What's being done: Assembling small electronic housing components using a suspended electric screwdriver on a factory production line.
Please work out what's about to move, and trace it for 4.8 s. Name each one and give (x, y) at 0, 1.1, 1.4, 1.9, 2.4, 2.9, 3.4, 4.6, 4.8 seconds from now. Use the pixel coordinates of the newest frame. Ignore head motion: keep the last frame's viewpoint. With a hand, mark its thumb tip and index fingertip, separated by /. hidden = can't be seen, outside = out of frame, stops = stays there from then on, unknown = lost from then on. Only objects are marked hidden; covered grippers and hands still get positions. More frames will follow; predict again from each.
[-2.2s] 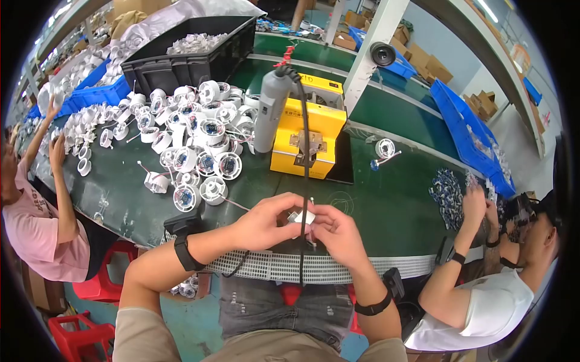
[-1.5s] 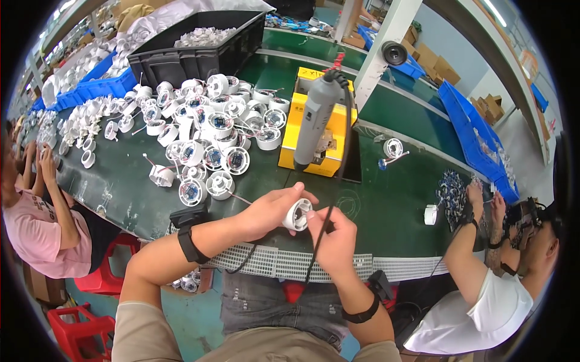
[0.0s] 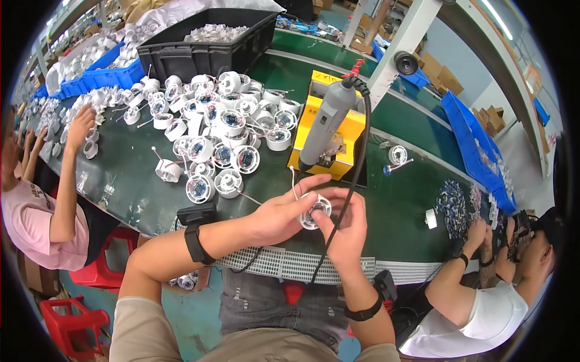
gray electric screwdriver: (326, 123) (398, 113) (394, 109) (395, 110) (390, 154) (377, 158) (441, 128) (396, 109) (396, 121)
white round housing with wired board: (314, 211) (307, 204) stops
left hand: (314, 190)/(333, 183) (309, 201)/(313, 196) stops
right hand: (319, 210)/(330, 198) (365, 107)/(378, 97) (357, 108)/(370, 97) (359, 106)/(371, 95) (347, 155)/(361, 134) (334, 164)/(347, 143) (425, 109)/(426, 88) (365, 104)/(366, 95) (364, 118)/(366, 104)

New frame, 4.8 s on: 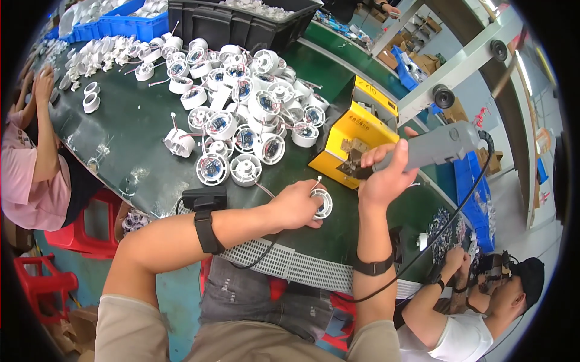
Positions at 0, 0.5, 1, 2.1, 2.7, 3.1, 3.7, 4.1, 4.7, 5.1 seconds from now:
gray electric screwdriver: (426, 149) (410, 178) (409, 178) (399, 177) (335, 113) stops
white round housing with wired board: (423, 241) (423, 241) (423, 241) (423, 241) (412, 234) (333, 237) (319, 223) (320, 225) (332, 215) (334, 220)
left hand: (322, 199)/(324, 195) (322, 199)/(324, 196) (324, 199)/(326, 195) (323, 198)/(327, 195) (315, 179)/(319, 165) (339, 215)/(345, 212) (326, 191)/(332, 213) (331, 194)/(336, 215) (335, 196)/(342, 195) (337, 208)/(342, 197)
right hand: (404, 140)/(406, 126) (385, 174)/(385, 154) (382, 176)/(381, 156) (363, 181)/(366, 161) (406, 237)/(419, 235) (345, 233)/(360, 224) (340, 231)/(337, 233) (328, 225)/(331, 226) (346, 222)/(343, 212) (340, 219)/(350, 209)

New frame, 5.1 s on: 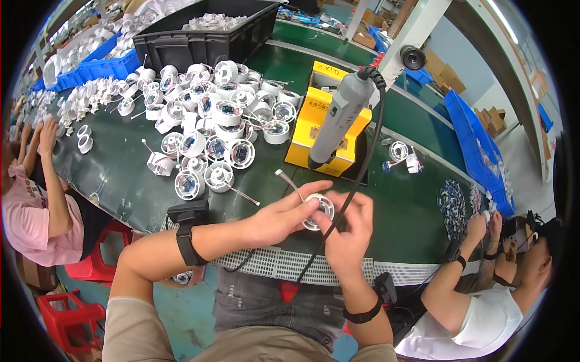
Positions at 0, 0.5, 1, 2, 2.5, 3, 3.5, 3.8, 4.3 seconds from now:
gray electric screwdriver: (340, 118) (340, 118) (404, 107) (394, 160) (380, 165) (293, 101) stops
white round housing with wired board: (317, 212) (304, 205) (306, 205) (305, 202) (306, 200) (260, 183) (203, 160) stops
white round housing with wired board: hidden hidden hidden hidden (415, 193) (421, 189) (319, 219) (312, 218) (308, 216)
left hand: (315, 199)/(325, 187) (308, 201)/(310, 195) (307, 199)/(312, 194) (306, 195)/(311, 192) (307, 193)/(311, 189) (231, 122)/(204, 87) (322, 207)/(334, 205) (320, 206)/(329, 205) (315, 194)/(326, 202)
right hand: (323, 210)/(331, 198) (304, 153)/(338, 117) (372, 99)/(388, 87) (354, 162)/(368, 135) (329, 177)/(343, 148) (414, 185)/(430, 185) (320, 230)/(334, 207) (336, 222)/(332, 218) (324, 226)/(328, 228)

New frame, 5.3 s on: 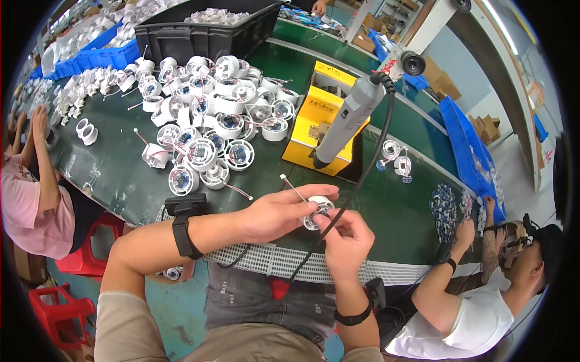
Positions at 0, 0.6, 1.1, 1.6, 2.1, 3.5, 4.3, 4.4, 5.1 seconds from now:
gray electric screwdriver: (346, 120) (346, 120) (405, 111) (395, 117) (391, 166) (388, 170) (388, 172) (386, 171) (379, 167)
white round housing with wired board: (318, 213) (304, 213) (303, 206) (303, 203) (302, 203) stops
left hand: (316, 203)/(335, 190) (308, 209)/(313, 200) (303, 205)/(306, 197) (304, 202)/(306, 194) (303, 200)/(305, 193) (305, 195)/(312, 192) (305, 198)/(308, 189) stops
right hand: (318, 219)/(326, 214) (302, 166)/(342, 133) (373, 101)/(387, 91) (365, 113)/(374, 100) (354, 167)/(366, 143) (377, 168)/(372, 147) (370, 171)/(373, 146) (365, 170)/(371, 147) (353, 170)/(359, 146)

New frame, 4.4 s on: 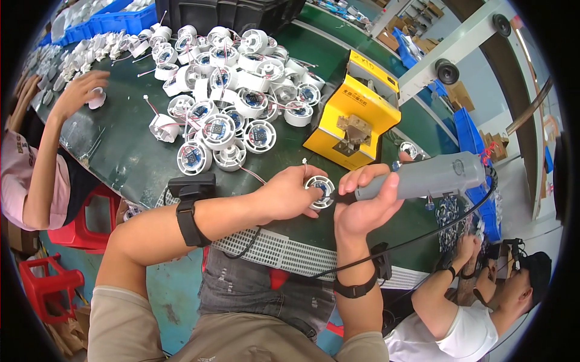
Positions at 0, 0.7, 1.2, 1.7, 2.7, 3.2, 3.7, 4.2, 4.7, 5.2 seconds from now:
gray electric screwdriver: (420, 179) (414, 174) (406, 177) (338, 82) (338, 82) (338, 82) (338, 82) (338, 82) (338, 82) (434, 113)
white round housing with wired board: (319, 192) (316, 193) (295, 136) hidden hidden hidden hidden hidden hidden hidden
white round housing with wired board: hidden hidden (436, 190) (415, 201) (331, 212) (332, 217) (342, 207) (339, 210) (325, 203) (319, 194)
left hand: (322, 192)/(324, 181) (319, 193)/(323, 184) (287, 151)/(296, 118) (320, 204)/(332, 184) (332, 188)/(339, 198) (334, 193)/(344, 199) (336, 200)/(350, 175) (339, 204)/(358, 184) (329, 199)/(334, 192) (321, 191)/(323, 183)
right hand: (395, 173)/(401, 150) (384, 171)/(390, 147) (397, 179)/(402, 152) (395, 208)/(417, 195) (335, 230)/(334, 236) (334, 222)/(336, 225) (354, 215)/(346, 206) (337, 217)/(344, 207) (355, 154)/(393, 133) (404, 104)/(421, 95)

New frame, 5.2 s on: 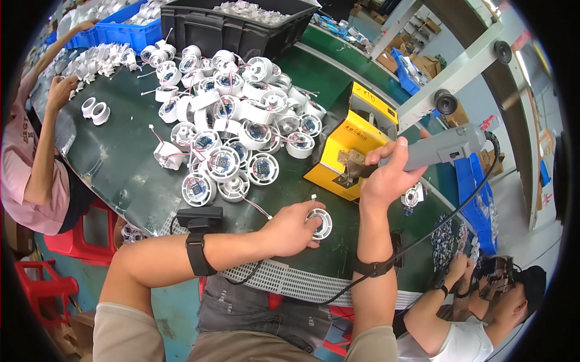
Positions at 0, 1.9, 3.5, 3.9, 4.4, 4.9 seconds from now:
gray electric screwdriver: (432, 150) (365, 146) stops
white round housing with wired board: (318, 224) (284, 156) hidden hidden hidden hidden
white round housing with wired board: (411, 196) hidden (318, 233) (321, 239) (326, 233) (330, 238)
left hand: (320, 220)/(322, 210) (286, 170)/(284, 138) (331, 212)/(337, 226) (334, 224)/(343, 230) (332, 222)/(347, 219) (338, 237)/(355, 219)
right hand: (404, 139)/(420, 128) (412, 190)/(418, 185) (329, 256)/(329, 260) (332, 251)/(339, 250) (337, 247)/(341, 237) (336, 241)/(349, 234)

